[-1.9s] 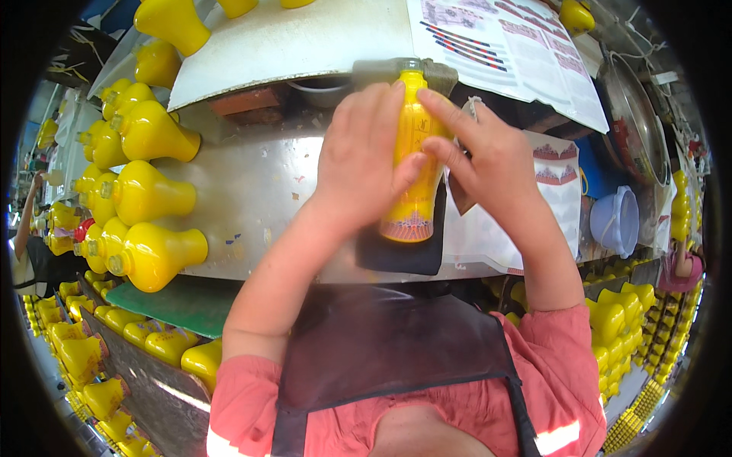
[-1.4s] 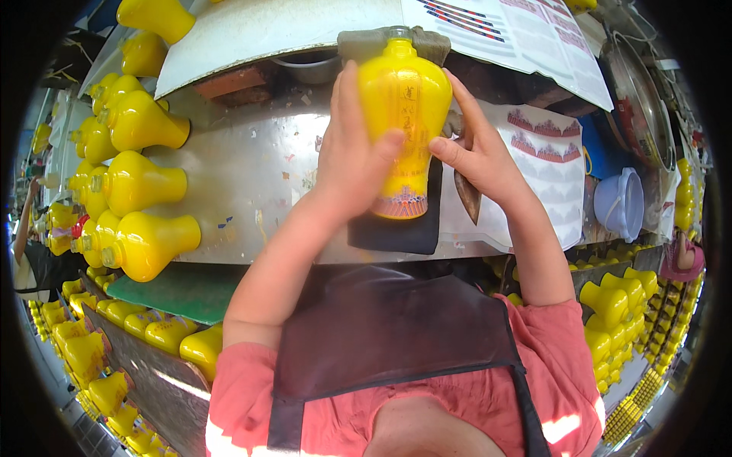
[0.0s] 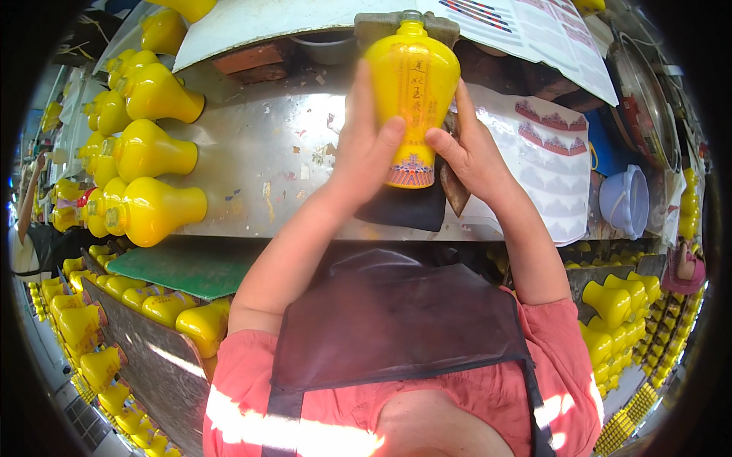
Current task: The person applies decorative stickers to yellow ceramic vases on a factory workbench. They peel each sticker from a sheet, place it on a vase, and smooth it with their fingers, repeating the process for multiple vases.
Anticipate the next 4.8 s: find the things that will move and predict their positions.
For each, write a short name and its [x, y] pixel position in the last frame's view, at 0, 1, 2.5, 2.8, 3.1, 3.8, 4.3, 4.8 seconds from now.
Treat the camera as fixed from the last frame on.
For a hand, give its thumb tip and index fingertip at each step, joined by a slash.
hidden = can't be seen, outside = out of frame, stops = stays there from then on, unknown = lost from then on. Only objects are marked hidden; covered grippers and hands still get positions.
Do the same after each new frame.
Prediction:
dark brown scraper: [454, 187] [456, 162] [454, 152] [456, 149] [458, 153] [461, 152] [486, 53] [464, 105]
left hand: [405, 124]/[360, 62] [388, 124]/[357, 69] [398, 48]/[400, 43] [394, 47]/[401, 42] [397, 50]/[399, 43] [389, 43]/[404, 42] [401, 48]/[398, 37] [418, 58]/[408, 39]
right hand: [425, 130]/[454, 69] [457, 168]/[463, 157] [430, 89]/[427, 46] [424, 97]/[413, 53] [425, 97]/[419, 46] [427, 103]/[426, 47] [491, 66]/[498, 46] [408, 199]/[392, 197]

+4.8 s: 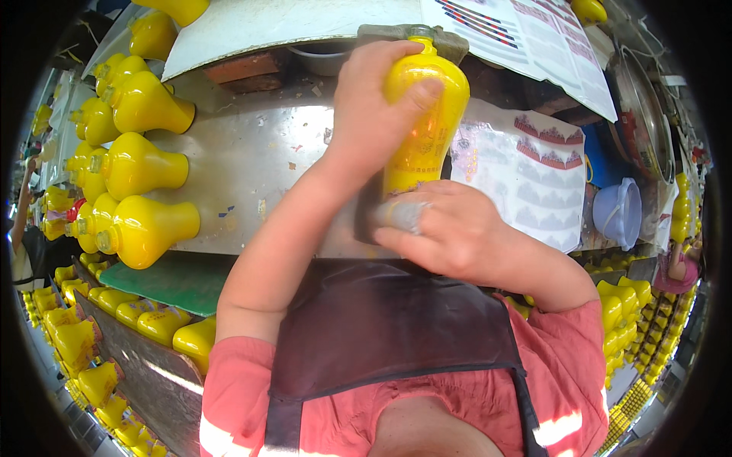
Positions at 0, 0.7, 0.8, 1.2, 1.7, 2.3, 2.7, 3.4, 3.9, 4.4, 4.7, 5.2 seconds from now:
dark brown scraper: [471, 129] [435, 195] [448, 165] [450, 53] [458, 33] [438, 133] [421, 199] [452, 210] [453, 209] [464, 213] [465, 209] [452, 131]
left hand: [424, 77]/[413, 54] [382, 62]/[394, 50] [384, 62]/[397, 51] [414, 95]/[395, 47] [410, 59]/[403, 40] [376, 49]/[390, 36] [416, 71]/[401, 52] [425, 99]/[394, 52] [417, 92]/[394, 50] [415, 91]/[393, 48] [423, 95]/[395, 47] [399, 90]/[387, 50]
right hand: [409, 224]/[395, 223] [443, 202]/[453, 189] [446, 173]/[458, 148] [459, 52]/[458, 22] [456, 30]/[455, 12] [422, 170]/[400, 163] [448, 199]/[441, 192] [429, 149]/[440, 100] [431, 141]/[433, 100] [433, 150]/[428, 112] [423, 165]/[430, 105] [447, 131]/[461, 102]

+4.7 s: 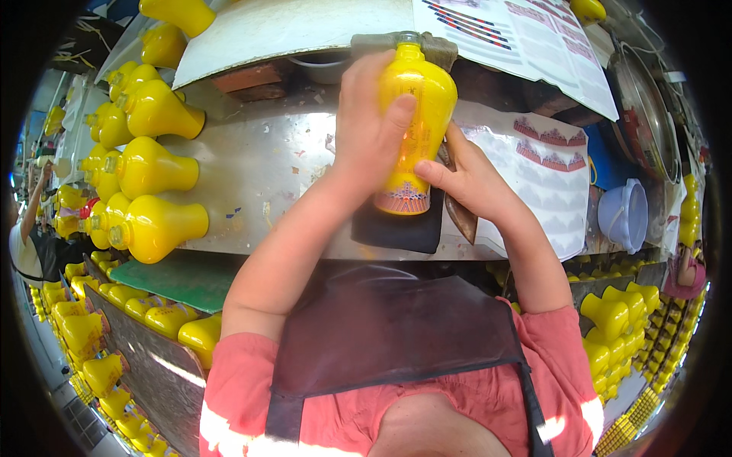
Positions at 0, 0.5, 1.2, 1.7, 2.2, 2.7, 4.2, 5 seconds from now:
dark brown scraper: [461, 211] [443, 134] [459, 54] [388, 175] [439, 44] [453, 54] [437, 188] [448, 210]
left hand: [413, 99]/[387, 55] [390, 96]/[380, 57] [417, 70]/[405, 58] [383, 52]/[394, 55] [406, 96]/[377, 51] [405, 75]/[396, 58] [374, 94]/[377, 71] [387, 142]/[350, 93]
right hand: [416, 167]/[427, 110] [438, 133]/[450, 104] [456, 52]/[462, 31] [417, 190]/[404, 184] [440, 54]/[439, 28] [469, 76]/[469, 63] [450, 195]/[447, 191] [422, 154]/[431, 114]

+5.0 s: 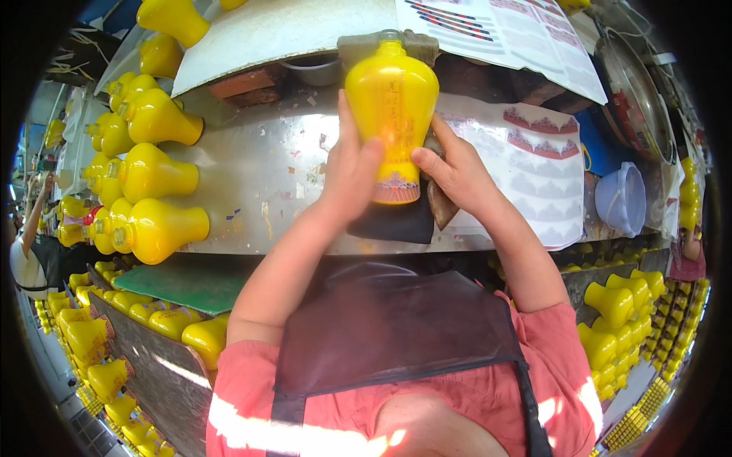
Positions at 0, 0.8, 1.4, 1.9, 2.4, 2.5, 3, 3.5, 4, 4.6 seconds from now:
dark brown scraper: [441, 201] [448, 193] [462, 189] [427, 113] [406, 68] [401, 48] [445, 59] [392, 178] [430, 99] [387, 190]
left hand: [377, 138]/[341, 93] [373, 141]/[349, 93] [367, 138]/[349, 98] [409, 196]/[377, 116] [403, 153]/[343, 93] [406, 138]/[347, 80] [372, 72]/[371, 60] [361, 76]/[361, 63] [319, 76]/[375, 72] [331, 80]/[383, 77]
right hand: [412, 147]/[420, 109] [412, 146]/[416, 110] [434, 147]/[428, 118] [438, 142]/[435, 126] [421, 60]/[417, 37] [405, 49]/[404, 33] [440, 61]/[445, 39] [407, 172]/[406, 168] [439, 111]/[445, 89] [413, 187]/[409, 178]

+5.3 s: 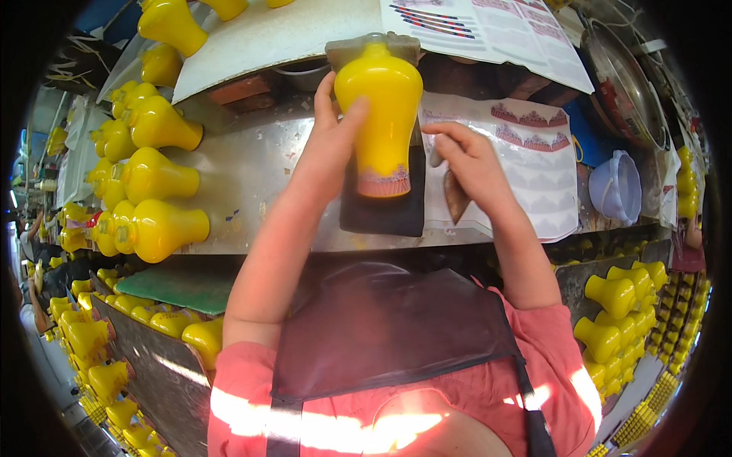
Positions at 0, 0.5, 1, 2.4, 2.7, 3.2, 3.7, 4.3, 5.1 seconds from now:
dark brown scraper: [455, 194] [469, 222] [463, 204] [513, 216] [437, 161] [434, 156] [432, 151] [449, 184] [433, 191]
lotus flower sticker: [436, 128] [436, 128] [460, 135] [466, 163] [365, 68] [373, 100] [367, 107] [368, 111] [380, 115]
left hand: [361, 97]/[338, 78] [391, 119]/[342, 80] [388, 117]/[345, 78] [379, 111]/[354, 78] [356, 94]/[339, 73] [389, 112]/[347, 73] [391, 133]/[337, 92] [364, 132]/[340, 90] [375, 145]/[334, 87]
right hand: [441, 139]/[429, 129] [469, 186]/[463, 167] [468, 165]/[460, 147] [488, 165]/[485, 170] [437, 127]/[407, 113] [420, 180]/[404, 162] [395, 103]/[372, 71] [412, 136]/[430, 77] [401, 142]/[425, 82]

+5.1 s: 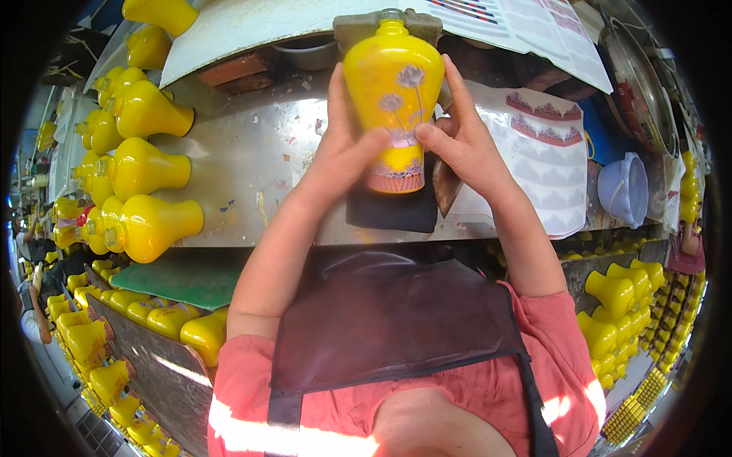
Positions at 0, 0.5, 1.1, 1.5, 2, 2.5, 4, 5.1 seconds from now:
dark brown scraper: [446, 184] [446, 184] [457, 180] [457, 165] [447, 159] [460, 164] [450, 157] [458, 137]
left hand: [387, 132]/[340, 66] [385, 136]/[341, 67] [377, 126]/[341, 66] [379, 125]/[338, 57] [399, 129]/[381, 62] [381, 126]/[340, 60] [410, 133]/[353, 66] [415, 125]/[359, 54]
right hand: [415, 129]/[441, 65] [414, 134]/[443, 66] [426, 121]/[441, 66] [426, 98]/[441, 45] [417, 99]/[430, 45] [424, 105]/[434, 47] [412, 96]/[428, 47] [425, 97]/[401, 60]

